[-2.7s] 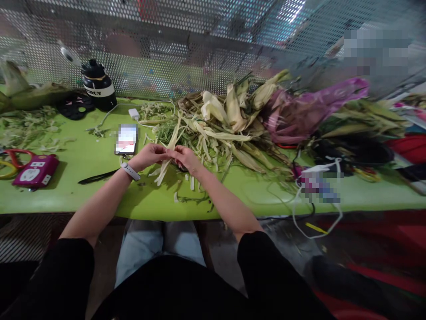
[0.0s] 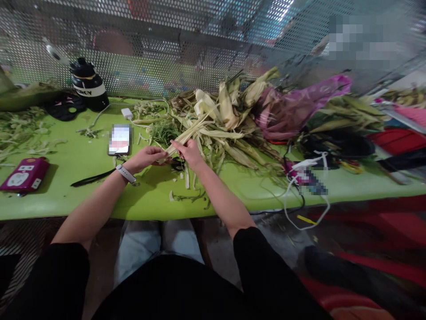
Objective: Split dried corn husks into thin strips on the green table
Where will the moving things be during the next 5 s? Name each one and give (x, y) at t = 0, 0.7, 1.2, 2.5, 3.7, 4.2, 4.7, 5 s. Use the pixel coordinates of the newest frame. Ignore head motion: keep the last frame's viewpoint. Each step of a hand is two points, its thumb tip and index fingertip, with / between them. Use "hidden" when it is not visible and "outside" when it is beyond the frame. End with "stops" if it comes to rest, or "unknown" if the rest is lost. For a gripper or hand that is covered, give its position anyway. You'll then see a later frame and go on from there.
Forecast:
left hand: (169, 155)/(168, 159) (164, 151)/(165, 154) (169, 150)/(169, 153) (167, 147)/(161, 149) (167, 146)/(159, 151) (167, 147)/(157, 147) (141, 129)/(160, 137) (156, 134)/(163, 145)
right hand: (170, 140)/(177, 148) (173, 146)/(174, 147) (175, 144)/(175, 146) (174, 144)/(175, 145) (169, 149)/(168, 148) (167, 144)/(168, 149) (165, 145)/(165, 147) (163, 147)/(163, 151)

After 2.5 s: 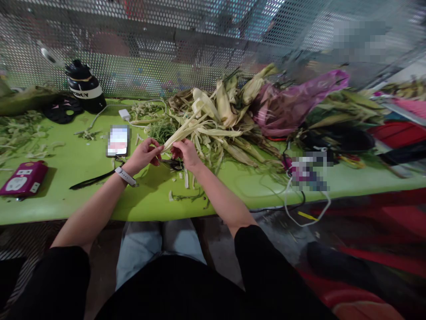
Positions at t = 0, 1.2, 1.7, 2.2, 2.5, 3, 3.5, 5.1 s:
pale dried corn husk: (179, 135) (178, 138) (180, 140) (179, 141) (179, 142) (173, 139) (164, 144) (152, 133)
left hand: (165, 147)/(159, 149) (165, 146)/(157, 152) (165, 147)/(155, 147) (138, 130)/(158, 138) (153, 135)/(161, 145) (160, 142)/(157, 142) (159, 144)/(157, 144) (159, 139)/(161, 145)
right hand: (172, 144)/(173, 145) (167, 149)/(167, 149) (165, 144)/(166, 150) (163, 146)/(163, 148) (161, 148)/(162, 151) (182, 133)/(182, 138) (167, 148)/(163, 137) (159, 157)/(162, 159)

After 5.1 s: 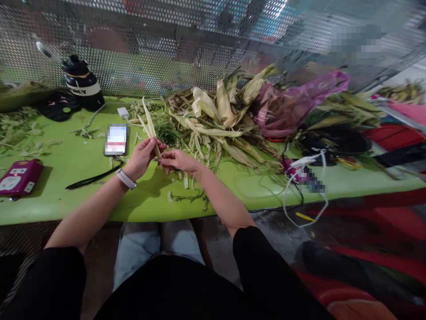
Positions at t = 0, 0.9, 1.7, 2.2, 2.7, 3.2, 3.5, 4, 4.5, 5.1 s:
pale dried corn husk: (151, 132) (178, 134) (156, 129) (164, 139) (172, 142) (176, 156) (177, 154) (176, 141) (174, 134) (170, 141)
left hand: (158, 138)/(160, 145) (172, 153)/(168, 162) (153, 138)/(155, 143) (161, 149)/(163, 154) (166, 153)/(168, 158) (174, 167)/(178, 173) (176, 166)/(181, 169) (167, 150)/(169, 152) (164, 147)/(165, 150) (159, 148)/(160, 156)
right hand: (158, 156)/(161, 158) (169, 137)/(168, 143) (174, 159)/(176, 158) (166, 156)/(172, 156) (171, 149)/(172, 147) (172, 140)/(176, 140) (173, 138)/(179, 140) (182, 139)/(179, 141) (159, 159)/(160, 154) (164, 155)/(164, 158)

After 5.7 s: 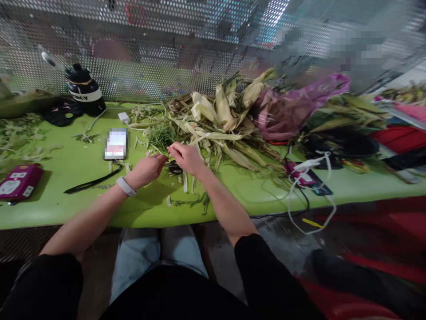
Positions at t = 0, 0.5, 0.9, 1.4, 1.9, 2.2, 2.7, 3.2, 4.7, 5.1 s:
pale dried corn husk: (168, 155) (175, 162) (167, 141) (170, 140) (166, 139) (164, 139) (167, 143) stops
left hand: (165, 162)/(166, 163) (173, 168)/(175, 172) (163, 151)/(165, 155) (163, 151)/(165, 155) (162, 149)/(164, 154) (160, 149)/(160, 155) (159, 153)/(158, 161) (160, 152)/(160, 160) (162, 149)/(165, 154) (162, 148)/(161, 157)
right hand: (168, 149)/(169, 156) (166, 148)/(163, 141) (168, 152)/(166, 153) (160, 154)/(164, 156) (167, 144)/(165, 155) (162, 152)/(166, 157) (162, 160)/(164, 163) (164, 162)/(165, 165) (162, 156)/(164, 158) (162, 160)/(163, 166)

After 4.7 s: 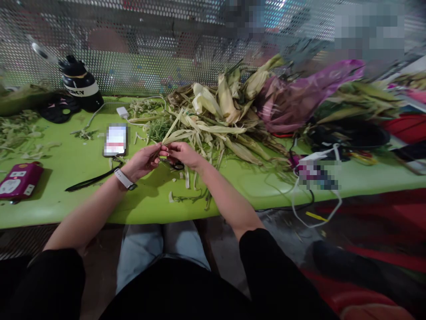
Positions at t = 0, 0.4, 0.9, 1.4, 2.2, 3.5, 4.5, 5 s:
pale dried corn husk: (169, 136) (167, 137) (166, 136) (164, 137) (168, 147) (167, 156) (166, 170) (162, 168)
left hand: (162, 145)/(165, 150) (161, 143)/(161, 153) (162, 143)/(161, 152) (161, 144)/(164, 147) (171, 151)/(170, 149) (171, 155)/(169, 155) (176, 167)/(174, 169) (174, 163)/(170, 164)
right hand: (162, 151)/(164, 153) (162, 156)/(163, 162) (165, 145)/(167, 153) (159, 159)/(158, 154) (170, 140)/(174, 142) (172, 140)/(173, 142) (164, 149)/(164, 142) (164, 152)/(173, 160)

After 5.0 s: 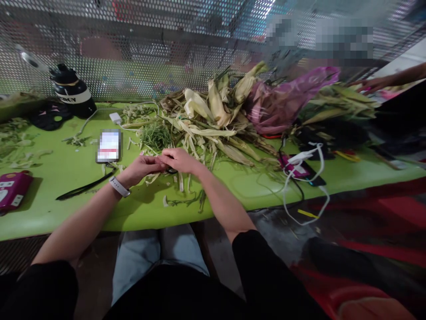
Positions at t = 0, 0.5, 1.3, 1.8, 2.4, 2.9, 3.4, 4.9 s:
pale dried corn husk: (155, 172) (154, 166) (157, 167) (158, 169) (158, 157) stops
left hand: (167, 167)/(164, 168) (160, 159)/(158, 159) (161, 159)/(158, 158) (159, 163)/(157, 160) (157, 157)/(159, 153) stops
right hand: (157, 157)/(166, 164) (158, 153)/(165, 159) (164, 169)/(157, 159) (167, 167)/(162, 169) (163, 157)/(157, 158) (160, 158)/(161, 157) (160, 158)/(159, 156) (163, 154)/(162, 153)

